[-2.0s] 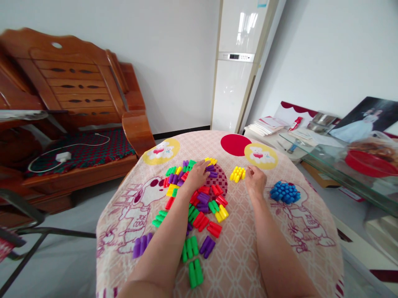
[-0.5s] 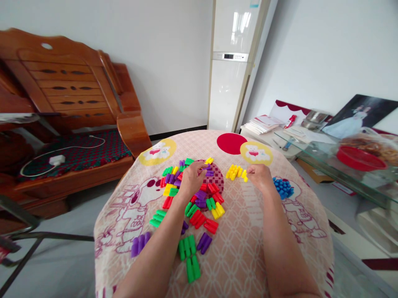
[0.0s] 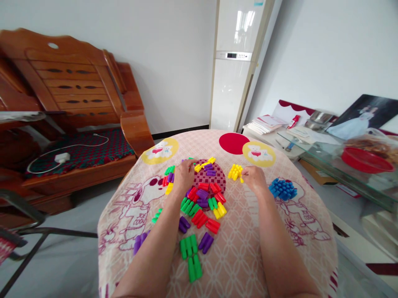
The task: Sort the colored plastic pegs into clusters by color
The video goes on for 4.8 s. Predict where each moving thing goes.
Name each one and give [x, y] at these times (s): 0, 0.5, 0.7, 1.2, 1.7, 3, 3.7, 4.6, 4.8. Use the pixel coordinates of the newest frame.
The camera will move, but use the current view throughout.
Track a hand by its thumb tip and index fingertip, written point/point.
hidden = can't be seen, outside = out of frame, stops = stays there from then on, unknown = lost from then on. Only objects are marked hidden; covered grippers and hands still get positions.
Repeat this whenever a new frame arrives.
yellow three-peg block: [169, 189] [169, 189] [169, 189] [171, 191] [172, 192] [227, 166] [245, 173] stops
left hand: [192, 167]/[198, 162] [167, 166]/[170, 163] [164, 174]/[165, 172] [172, 187]/[174, 172] [172, 189]/[178, 171] [208, 170]/[208, 163] [171, 168]/[175, 162] [174, 176]/[179, 172] [175, 176]/[180, 173]
right hand: [245, 175]/[240, 176] [247, 173]/[245, 177] [246, 173]/[244, 176] [253, 166]/[251, 166] [248, 164]/[246, 164] [231, 165]/[229, 167] [251, 169]/[249, 173] [251, 162]/[247, 164] [249, 161]/[246, 164]

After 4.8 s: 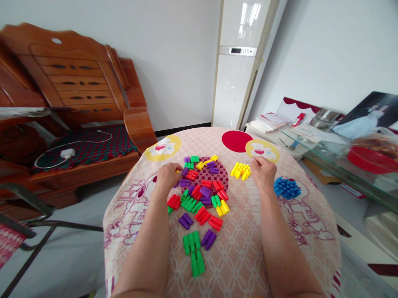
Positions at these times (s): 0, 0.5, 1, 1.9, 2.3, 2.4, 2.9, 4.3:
yellow three-peg block: [178, 171] [190, 165] [210, 167] [235, 162] [233, 165] [232, 166] hidden hidden
small yellow peg block: [214, 158] [214, 158] [214, 158] [214, 158] [214, 158] [214, 158] [212, 159] [227, 170]
left hand: [178, 173]/[182, 170] [189, 164]/[188, 159] [210, 171]/[205, 166] [195, 162]/[194, 160] [191, 161]/[190, 160] stops
right hand: [253, 159]/[249, 162] [223, 168]/[220, 171] [211, 171]/[212, 170] [237, 158]/[235, 158] [235, 160]/[234, 160] [234, 159]/[233, 158] [215, 158]/[212, 158] [229, 166]/[226, 168]

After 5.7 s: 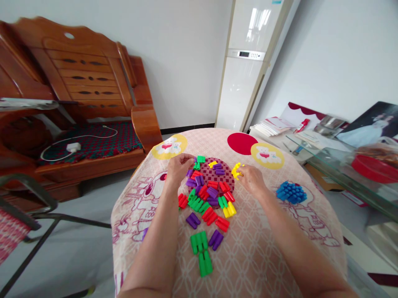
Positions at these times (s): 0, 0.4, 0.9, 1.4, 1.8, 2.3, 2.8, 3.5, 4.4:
small yellow peg piece: [213, 164] [213, 164] [211, 165] [244, 169] [244, 174] hidden hidden hidden hidden
yellow three-peg block: [229, 210] [229, 210] [229, 210] [229, 210] [229, 210] [229, 210] [230, 209] [258, 183] [254, 178]
right hand: [239, 175]/[236, 175] [228, 167]/[228, 168] [209, 165]/[206, 165] [241, 171]/[242, 175] [243, 173]/[243, 178] [229, 181]/[228, 183] [232, 202]/[228, 203] [258, 183]/[258, 182] [250, 185]/[254, 184]

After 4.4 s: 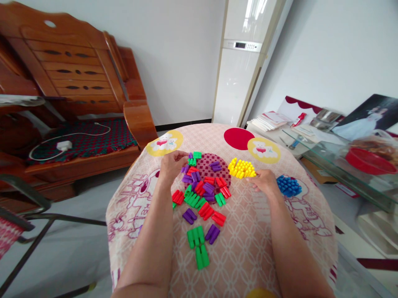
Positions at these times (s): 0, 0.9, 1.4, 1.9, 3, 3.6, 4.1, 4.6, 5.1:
red peg block: [221, 182] [221, 182] [233, 185] [265, 198] [256, 191] [256, 192] [255, 190] [253, 192] [253, 193]
red peg block: hidden hidden hidden [167, 176] [167, 176] [170, 173] [235, 186] [245, 191] [248, 194]
left hand: [189, 158]/[188, 157] [189, 158]/[188, 157] [194, 158]/[193, 156] [216, 159]/[217, 156] [221, 181]/[226, 176] [171, 176]/[170, 170] [235, 185]/[235, 181] [246, 196]/[247, 191] [219, 176]/[223, 169]
right hand: [247, 180]/[250, 179] [227, 177]/[228, 177] [234, 188]/[234, 185] [267, 200]/[266, 196] [252, 193]/[252, 188] [255, 196]/[252, 190] [251, 193]/[251, 187] [254, 190]/[250, 188] [259, 190]/[253, 190]

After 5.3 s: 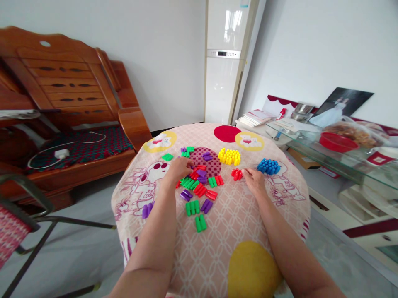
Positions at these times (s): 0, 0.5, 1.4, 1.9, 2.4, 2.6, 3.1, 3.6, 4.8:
red peg block: [193, 174] [203, 163] [233, 178] [231, 175] [233, 174] [233, 175] [233, 175] [233, 175] hidden
red three-peg block: [200, 190] [200, 190] [200, 190] [200, 190] [200, 190] [200, 190] [200, 190] [203, 189] [226, 175]
left hand: [191, 170]/[195, 167] [201, 163]/[208, 158] [228, 180]/[234, 177] [234, 181]/[232, 176] [234, 178]/[234, 172] [230, 176]/[231, 167] [184, 162]/[187, 159] [199, 185]/[202, 186] [222, 173]/[224, 171]

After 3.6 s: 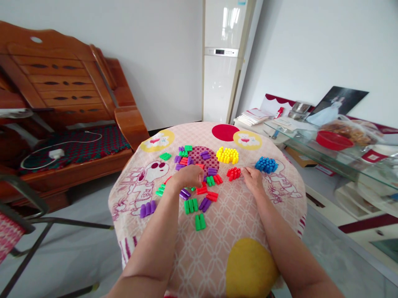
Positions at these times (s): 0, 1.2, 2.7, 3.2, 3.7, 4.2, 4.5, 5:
red three-peg block: [201, 188] [224, 174] [227, 175] [227, 175] [227, 175] [227, 175] hidden hidden
red three-peg block: [171, 181] [171, 181] [171, 181] [171, 181] [173, 183] [197, 168] [223, 176] [233, 176]
left hand: [197, 184]/[200, 185] [221, 172]/[222, 170] [220, 174]/[229, 170] [206, 165]/[212, 161] [173, 184]/[173, 181] [194, 165]/[192, 165] [223, 173]/[223, 173] [235, 176]/[233, 173]

